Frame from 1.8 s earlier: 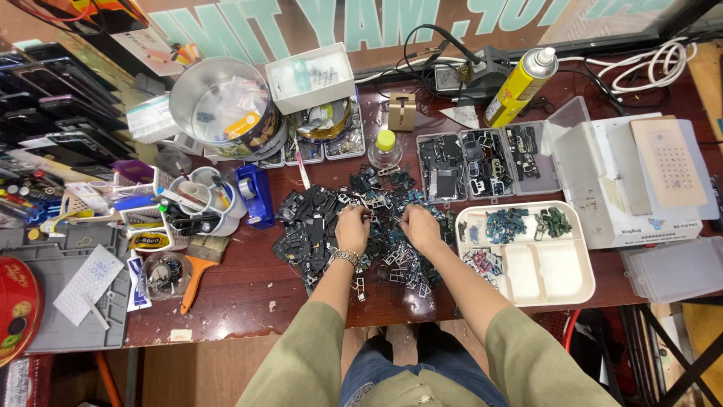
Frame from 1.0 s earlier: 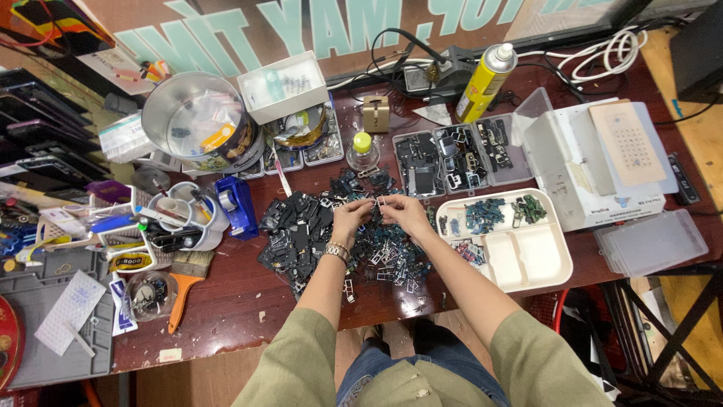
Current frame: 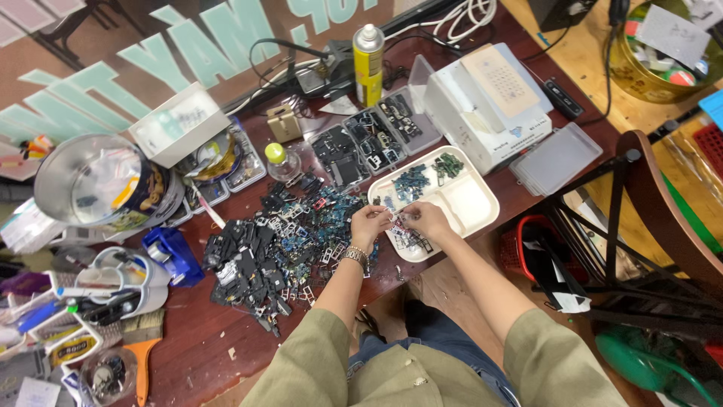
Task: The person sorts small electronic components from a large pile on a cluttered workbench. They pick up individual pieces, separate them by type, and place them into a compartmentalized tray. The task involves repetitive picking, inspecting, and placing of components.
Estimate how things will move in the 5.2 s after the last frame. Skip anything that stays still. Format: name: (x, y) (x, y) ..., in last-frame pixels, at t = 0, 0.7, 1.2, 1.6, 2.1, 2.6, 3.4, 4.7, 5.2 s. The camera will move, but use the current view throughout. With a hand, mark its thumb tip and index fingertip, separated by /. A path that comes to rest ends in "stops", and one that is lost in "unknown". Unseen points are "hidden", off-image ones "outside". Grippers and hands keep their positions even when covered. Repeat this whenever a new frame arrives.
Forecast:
silver SIM card tray: (395, 217) (440, 195) (448, 193) (408, 199) hidden hidden hidden hidden hidden
small white metal phone part: hidden hidden hidden hidden hidden hidden (316, 204) (403, 182) (381, 200)
left hand: (387, 213)/(386, 212) (424, 206)/(427, 202) (425, 204)/(429, 200) (397, 199)/(402, 197) (293, 235)/(292, 232) (293, 242)/(293, 238) (312, 208)/(313, 205) (404, 189)/(404, 186) (368, 207)/(370, 206)
right hand: (406, 223)/(407, 213) (443, 200)/(441, 197) (452, 199)/(451, 193) (418, 196)/(417, 192) (329, 230)/(325, 222) (307, 233)/(309, 225) (331, 200)/(326, 199) (411, 188)/(409, 184) (389, 202)/(390, 196)

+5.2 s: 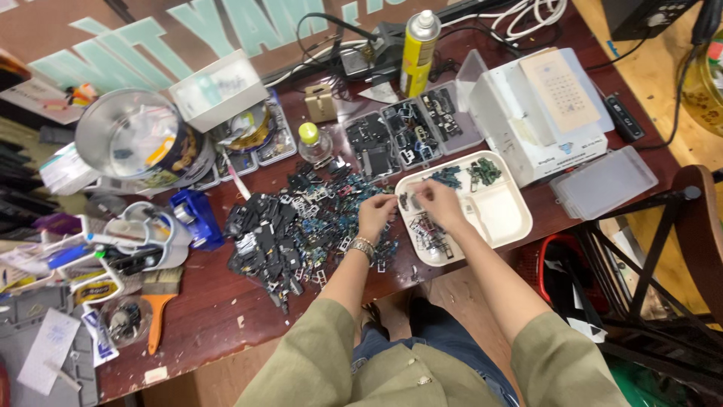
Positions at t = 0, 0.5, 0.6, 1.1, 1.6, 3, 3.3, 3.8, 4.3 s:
light blue SIM card tray: hidden hidden hidden (370, 194) (411, 192) hidden hidden hidden hidden
left hand: (394, 200)/(397, 199) (347, 212)/(345, 210) (349, 210)/(347, 208) (367, 199)/(365, 198) (402, 194)/(402, 187) (328, 195)/(327, 194) (317, 200)/(313, 195) (321, 197)/(316, 195) (345, 198)/(347, 192)
right hand: (418, 199)/(420, 193) (378, 212)/(369, 201) (382, 218)/(373, 203) (380, 193)/(375, 188) (420, 192)/(418, 188) (353, 190)/(350, 184) (347, 193)/(338, 183) (342, 193)/(341, 189) (352, 193)/(350, 186)

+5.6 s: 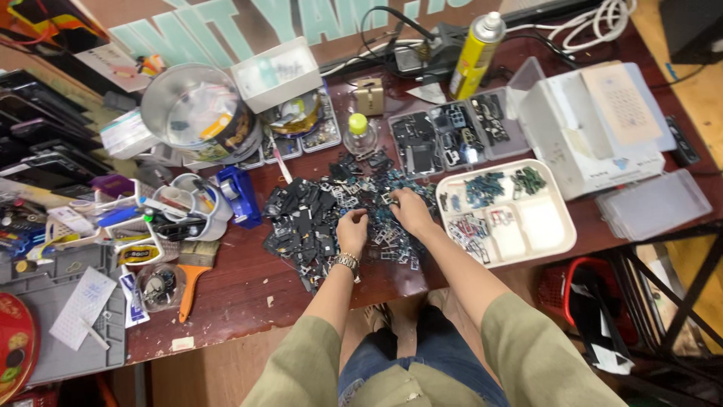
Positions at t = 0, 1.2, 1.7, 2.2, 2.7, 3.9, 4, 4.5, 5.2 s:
small silver metal frame: (387, 198) (401, 196) (400, 195) (394, 193) (413, 191) (452, 120) (458, 126) (483, 190) hidden
blue camera lens frame: hidden hidden hidden (373, 197) (406, 194) (442, 116) stops
left hand: (365, 215)/(363, 212) (380, 189)/(372, 183) (382, 189)/(373, 176) (372, 195)/(372, 193) (401, 197)/(405, 191) (440, 137)/(438, 130) (447, 137)/(445, 133) (479, 194)/(480, 196) (405, 207)/(406, 204)
right hand: (392, 207)/(392, 197) (402, 195)/(404, 190) (401, 196)/(402, 193) (396, 193)/(395, 190) (415, 195)/(413, 195) (455, 122)/(451, 118) (456, 130)/(456, 119) (490, 191)/(488, 189) (432, 205)/(430, 200)

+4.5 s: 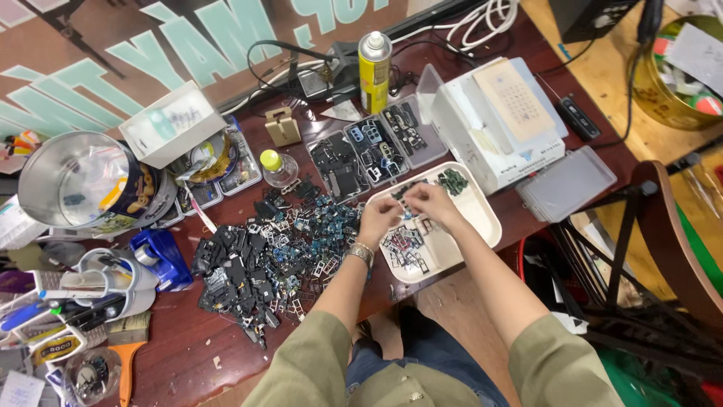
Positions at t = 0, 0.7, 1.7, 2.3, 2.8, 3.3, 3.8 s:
gray SIM card tray: hidden hidden (279, 238) (295, 227) (317, 215) (330, 213) (404, 220)
left hand: (400, 207)/(402, 208) (334, 235)/(336, 231) (279, 240)/(276, 242) (287, 231)/(288, 227) (290, 233)/(291, 228) (305, 224)/(306, 222) (396, 220)/(399, 217)
right hand: (409, 202)/(407, 200) (357, 229)/(355, 224) (320, 240)/(317, 236) (300, 224)/(296, 222) (317, 205)/(317, 206) (334, 216)/(334, 210) (408, 224)/(408, 217)

